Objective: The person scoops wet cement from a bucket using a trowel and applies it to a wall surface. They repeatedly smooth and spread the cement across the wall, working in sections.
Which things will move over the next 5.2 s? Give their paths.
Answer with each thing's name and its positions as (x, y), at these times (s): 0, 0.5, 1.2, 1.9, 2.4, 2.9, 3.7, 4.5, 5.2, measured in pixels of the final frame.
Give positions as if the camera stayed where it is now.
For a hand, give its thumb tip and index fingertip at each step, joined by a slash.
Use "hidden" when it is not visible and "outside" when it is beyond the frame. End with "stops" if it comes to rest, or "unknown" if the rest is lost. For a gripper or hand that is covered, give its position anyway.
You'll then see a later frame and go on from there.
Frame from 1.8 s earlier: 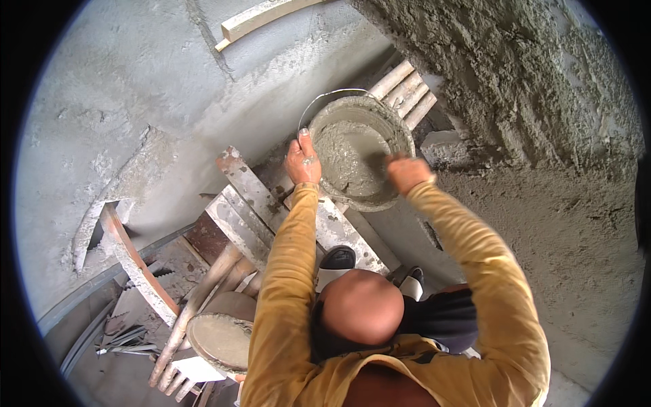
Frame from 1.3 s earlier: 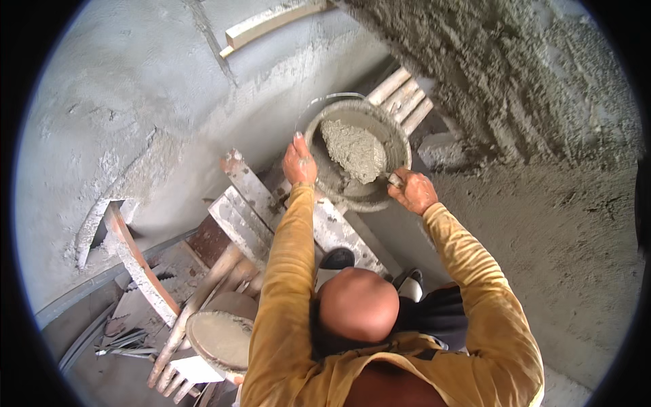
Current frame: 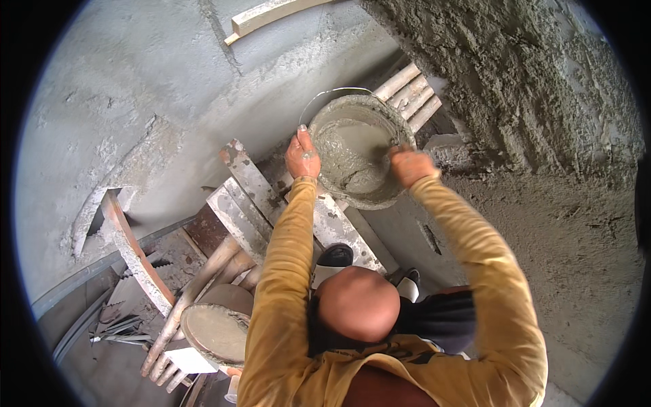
cement-coated bucket with wire handle: (361, 153) (400, 161) (372, 148) (396, 174) (404, 182) (393, 151) (419, 174) (536, 226) (553, 186)
pointed metal trowel: (378, 163) (366, 144) (466, 89) (352, 167) (391, 88) (596, 69) (348, 176) (578, 77) (490, 221)
left hand: (301, 129)/(305, 139) (301, 132)/(302, 135) (298, 135)/(302, 137) (296, 130)/(300, 137) (296, 132)/(298, 135) (292, 134)/(295, 141) (306, 139)/(313, 157) (307, 154)/(282, 150) (334, 140)/(324, 140)
right hand: (396, 172)/(397, 161) (404, 177)/(408, 162) (504, 147)/(502, 134) (388, 192)/(391, 181) (477, 137)/(475, 116) (597, 127)/(587, 114) (382, 204)/(384, 193) (599, 197)/(580, 173) (504, 262)/(504, 256)

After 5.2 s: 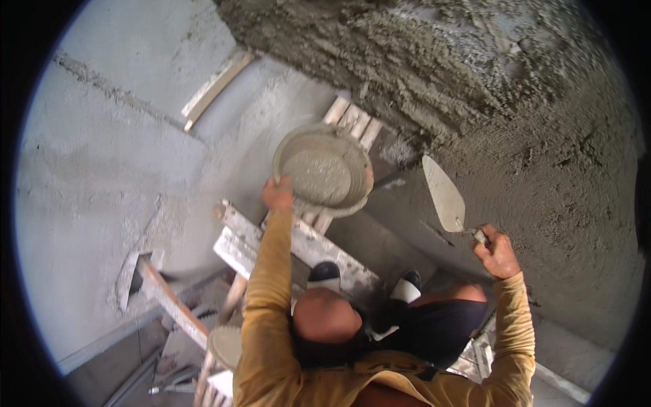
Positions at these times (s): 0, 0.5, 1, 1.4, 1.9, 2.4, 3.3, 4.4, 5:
cement-coated bucket with wire handle: (322, 172) (170, 236) (194, 369) (240, 401) hidden hidden hidden hidden hidden
pointed metal trowel: (449, 203) (351, 208) (315, 312) (440, 274) (537, 323) (353, 363) hidden hidden hidden
left hand: (285, 176)/(280, 178) (245, 269)/(241, 280) (227, 382)/(226, 386) (236, 398)/(240, 401) outside unknown
right hand: (476, 244)/(480, 236) (411, 244)/(408, 225) (414, 341)/(406, 305) (553, 298)/(522, 282) (609, 321)/(604, 289) (499, 398)/(497, 350) unknown

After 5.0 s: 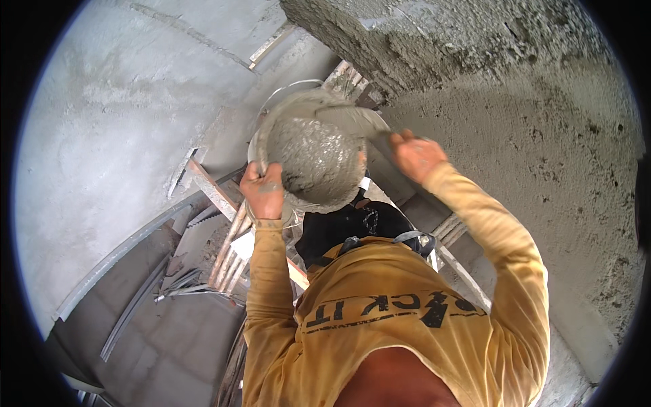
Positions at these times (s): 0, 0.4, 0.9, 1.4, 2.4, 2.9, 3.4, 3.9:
cement-coated bucket with wire handle: (309, 151) (348, 138) (326, 151) (300, 140) (333, 144) (364, 149) (329, 143) (284, 175)
pointed metal trowel: (358, 122) (370, 113) (323, 179) (316, 144) (356, 124) (365, 160) (339, 145) (439, 85)
left hand: (275, 165)/(271, 176) (312, 142)/(302, 155) (291, 160)/(286, 169) (264, 169)/(260, 164) (299, 153)/(295, 165) (333, 148)/(323, 161) (285, 160)/(286, 163) (252, 199)/(252, 207)
right hand: (404, 154)/(403, 142) (412, 149)/(413, 134) (363, 193)/(361, 179) (366, 165)/(362, 147) (392, 147)/(385, 134) (396, 179)/(396, 169) (385, 178)/(385, 160) (463, 125)/(461, 126)

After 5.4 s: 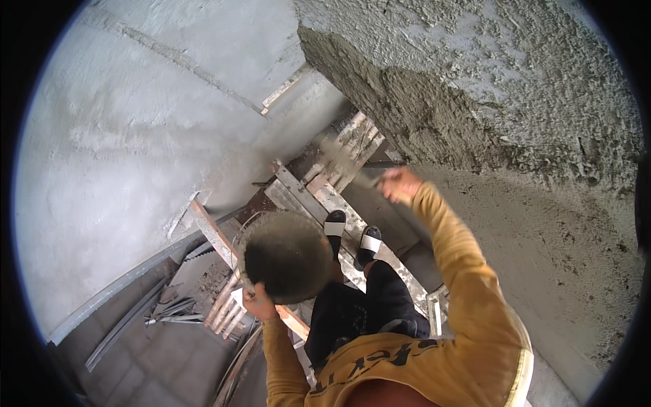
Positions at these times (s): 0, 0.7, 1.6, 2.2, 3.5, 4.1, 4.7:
cement-coated bucket with wire handle: (285, 256) (320, 246) (349, 248) (373, 254) (311, 265) (421, 282) (358, 249)
pointed metal trowel: (346, 165) (334, 239) (348, 213) (371, 239) (565, 221) (397, 257) (371, 231)
left hand: (258, 285)/(257, 284) (283, 275)/(281, 275) (300, 250)/(297, 261) (338, 257)/(332, 263) (279, 278)/(275, 293) (393, 281)/(380, 290) (304, 262)/(302, 264)
right hand: (381, 187)/(379, 183) (361, 256)/(365, 244) (377, 251)/(379, 238) (408, 259)/(412, 249) (564, 268)/(560, 252) (431, 271)/(423, 251) (417, 270)/(417, 247)

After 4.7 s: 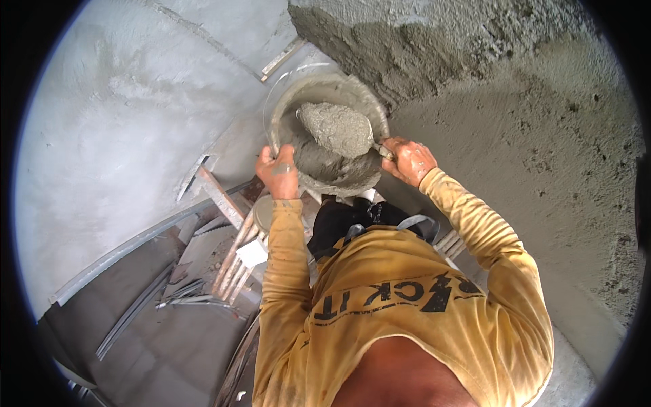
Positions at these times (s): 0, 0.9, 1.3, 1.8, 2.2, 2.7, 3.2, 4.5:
cement-coated bucket with wire handle: (329, 134) (301, 149) (359, 142) (342, 145) (303, 161) (307, 169) (303, 168) (302, 190)
pointed metal trowel: (343, 131) (398, 131) (352, 167) (363, 148) (464, 85) (425, 118) (473, 101) (382, 102)
left hand: (288, 145)/(286, 147) (271, 162)/(269, 167) (329, 142)/(324, 146) (300, 152)/(300, 154) (269, 176)/(267, 185) (266, 188)/(266, 190) (271, 187)/(270, 196) (274, 214)/(273, 211)
right hand: (386, 164)/(384, 146) (437, 164)/(436, 148) (381, 185)/(378, 173) (410, 177)/(411, 164) (495, 124)/(493, 124) (440, 141)/(448, 132) (491, 144)/(496, 142) (394, 124)/(401, 121)

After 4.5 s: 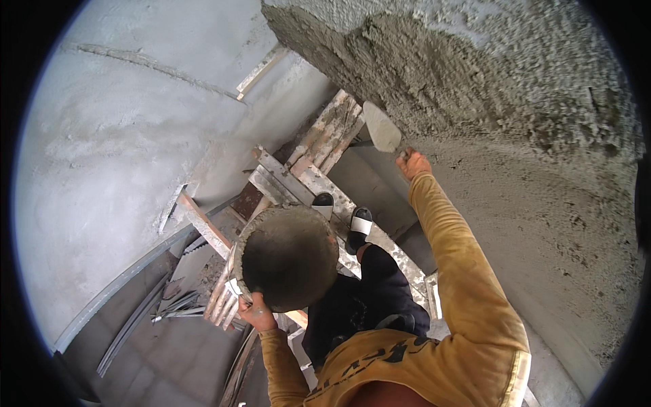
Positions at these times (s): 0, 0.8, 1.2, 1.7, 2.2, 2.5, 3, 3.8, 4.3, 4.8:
cement-coated bucket with wire handle: (286, 257) (310, 256) (301, 257) (293, 261) (295, 261) (291, 259) (299, 261) (315, 234) (321, 249) (275, 212)
pointed metal trowel: (384, 130) (458, 170) (348, 229) (454, 216) (287, 229) (273, 213) (289, 253) (353, 184) (298, 241) (341, 183)
left hand: (255, 289)/(253, 285) (281, 281)/(282, 285) (276, 282)/(277, 285) (267, 285)/(268, 290) (231, 265)/(229, 278) (213, 249)/(212, 257) (235, 242)/(235, 247) (259, 226)/(252, 234) (245, 243)/(240, 258) (228, 236)/(225, 229)
right hand: (398, 159)/(407, 154) (469, 210)/(477, 203) (399, 254)/(398, 237) (478, 251)/(479, 247) (337, 271)/(333, 251) (319, 259)/(319, 244) (336, 272)/(331, 255) (406, 222)/(405, 197) (350, 267)/(351, 241) (403, 227)/(407, 200)

